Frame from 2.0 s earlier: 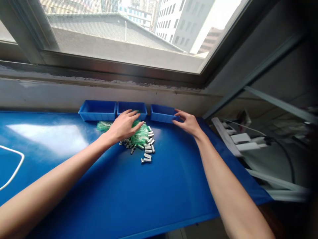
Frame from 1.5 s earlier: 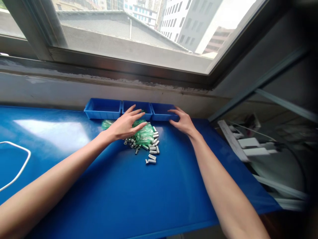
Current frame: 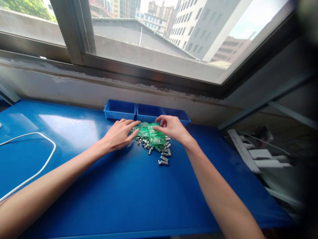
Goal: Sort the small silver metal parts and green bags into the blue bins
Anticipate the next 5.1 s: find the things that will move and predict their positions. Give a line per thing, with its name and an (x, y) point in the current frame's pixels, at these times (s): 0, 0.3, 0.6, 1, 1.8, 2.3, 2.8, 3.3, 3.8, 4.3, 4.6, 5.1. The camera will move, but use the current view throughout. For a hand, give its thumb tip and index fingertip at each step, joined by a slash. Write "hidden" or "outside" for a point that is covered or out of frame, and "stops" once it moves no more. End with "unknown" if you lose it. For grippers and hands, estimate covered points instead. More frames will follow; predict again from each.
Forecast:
green plastic bag: hidden hidden hidden hidden hidden hidden hidden hidden hidden (168, 128) (165, 126) (173, 116)
left hand: (139, 130)/(141, 121) (144, 136)/(150, 126) (136, 133)/(144, 130) (146, 134)/(146, 125) (137, 125)/(128, 132) (137, 127)/(129, 134) (138, 128)/(133, 134) (144, 143)/(151, 134) (145, 138)/(151, 131) (168, 130)/(160, 131) (165, 126)/(158, 128) (158, 141)/(157, 132)
right hand: (154, 125)/(156, 121) (151, 139)/(150, 128) (169, 140)/(160, 130) (158, 135)/(157, 128) (179, 126)/(175, 133) (174, 127)/(172, 137) (167, 131)/(166, 128) (156, 135)/(155, 131) (172, 126)/(169, 128) (171, 125)/(173, 124) (167, 127)/(170, 124) (178, 115)/(181, 116)

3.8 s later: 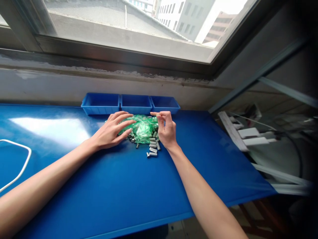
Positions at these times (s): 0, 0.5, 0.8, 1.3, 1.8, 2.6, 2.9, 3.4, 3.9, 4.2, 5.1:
green plastic bag: hidden (152, 117) (150, 116) (158, 104) (158, 104) (158, 104) (158, 104) hidden hidden hidden hidden
green plastic bag: hidden hidden hidden hidden (141, 125) (147, 112) (150, 114) (160, 104) stops
green plastic bag: hidden hidden hidden hidden hidden hidden hidden hidden (150, 125) (149, 118) (152, 113)
left hand: (131, 131)/(137, 123) (153, 119)/(146, 122) (150, 115)/(144, 119) (146, 132)/(144, 123) (143, 128)/(139, 132) (149, 105)/(143, 110) (146, 109)/(144, 110) (150, 131)/(152, 125) (147, 125)/(147, 128) (149, 113)/(147, 115) (145, 107)/(142, 110)
right hand: (158, 115)/(156, 117) (156, 114)/(159, 112) (152, 117)/(157, 113) (165, 102)/(169, 104) (159, 112)/(160, 115) (154, 116)/(154, 116) (157, 113)/(158, 114) (164, 111)/(163, 108) (161, 113)/(158, 111) (159, 112)/(157, 112) (156, 113)/(158, 115)

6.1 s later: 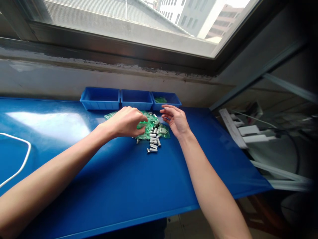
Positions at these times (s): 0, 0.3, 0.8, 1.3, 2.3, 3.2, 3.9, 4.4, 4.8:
green plastic bag: (145, 123) (143, 119) (148, 112) (163, 100) (161, 100) (161, 100) hidden hidden hidden
green plastic bag: hidden hidden hidden hidden (147, 125) (151, 112) (161, 100) stops
green plastic bag: hidden hidden hidden hidden hidden hidden hidden (144, 118) (149, 114)
left hand: (143, 127)/(145, 127) (147, 117)/(149, 118) (154, 108)/(149, 108) (146, 115)/(149, 111) (148, 118)/(154, 119) (151, 109)/(149, 104) (143, 120)/(149, 116) (139, 112)/(150, 109) (150, 109)/(151, 101)
right hand: (164, 108)/(163, 106) (162, 109)/(160, 107) (151, 115)/(151, 115) (163, 104)/(164, 105) (166, 104)/(164, 105) (153, 115)/(155, 117) (165, 106)/(164, 104) (164, 107)/(162, 105) (156, 112)/(154, 111)

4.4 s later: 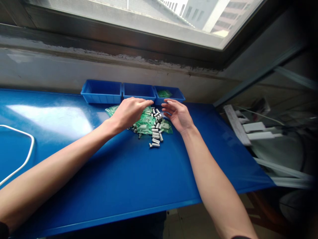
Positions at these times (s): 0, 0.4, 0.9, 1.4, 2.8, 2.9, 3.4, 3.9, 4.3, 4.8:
green plastic bag: (147, 112) (153, 108) (154, 107) (163, 93) (163, 93) (163, 93) hidden hidden hidden hidden
green plastic bag: hidden hidden hidden hidden (153, 106) (154, 105) (164, 91) stops
green plastic bag: (167, 127) (167, 127) (167, 127) (167, 127) (167, 127) (167, 127) (167, 127) (168, 126) (168, 117) (158, 113)
left hand: (142, 106)/(153, 103) (153, 102)/(155, 94) (158, 108)/(154, 100) (152, 126)/(153, 116) (159, 108)/(153, 95) (158, 106)/(152, 92) (155, 125)/(156, 120) (154, 125)/(154, 122) (163, 118)/(160, 116) (157, 108)/(152, 110)
right hand: (167, 101)/(165, 100) (159, 106)/(157, 105) (156, 109)/(157, 110) (170, 99)/(172, 93) (156, 108)/(157, 111) (156, 109)/(157, 109) (163, 102)/(166, 105) (163, 127)/(166, 122) (169, 115)/(175, 115) (162, 111)/(162, 110)

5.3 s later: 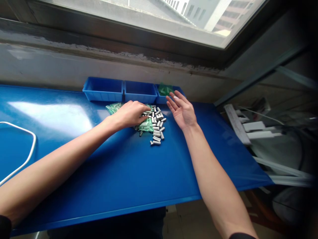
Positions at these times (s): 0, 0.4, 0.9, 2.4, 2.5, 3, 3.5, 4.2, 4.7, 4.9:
green plastic bag: hidden (148, 112) (155, 106) (168, 90) (168, 90) (168, 90) (168, 90) hidden hidden hidden
green plastic bag: hidden hidden hidden hidden hidden hidden (155, 106) (167, 90) stops
green plastic bag: (146, 125) (146, 125) (146, 125) (146, 125) (146, 125) (146, 125) (146, 125) (146, 125) (149, 128) (150, 132)
left hand: (148, 116)/(151, 113) (145, 114)/(146, 113) (149, 105)/(154, 105) (140, 115)/(148, 111) (140, 114)/(148, 110) (138, 105)/(149, 102) (156, 105)/(157, 97) (140, 113)/(142, 107) (144, 117)/(144, 110) (144, 120)/(143, 109)
right hand: (174, 97)/(176, 92) (170, 98)/(169, 94) (167, 99)/(165, 98) (172, 97)/(173, 92) (173, 97)/(173, 92) (166, 99)/(165, 97) (155, 109)/(155, 109) (172, 98)/(176, 94) (172, 99)/(173, 91) (168, 99)/(169, 91)

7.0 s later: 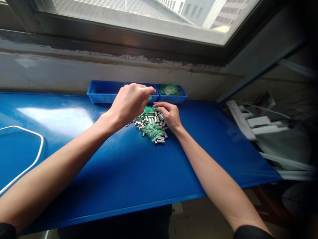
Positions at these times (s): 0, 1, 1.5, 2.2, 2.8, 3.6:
green plastic bag: (149, 99) (173, 89) (171, 88) (171, 88) (171, 88) hidden
green plastic bag: (150, 111) (150, 111) (148, 111) (148, 110) (159, 102) (169, 89)
left hand: (151, 98)/(157, 95) (147, 115)/(147, 105) (143, 114)/(148, 109) (141, 106)/(151, 104) (162, 104)/(156, 103) (151, 115)/(155, 110)
right hand: (159, 106)/(154, 106) (174, 95)/(177, 94) (175, 98)/(178, 90) (166, 100)/(165, 91) (162, 101)/(163, 99) (170, 97)/(173, 92)

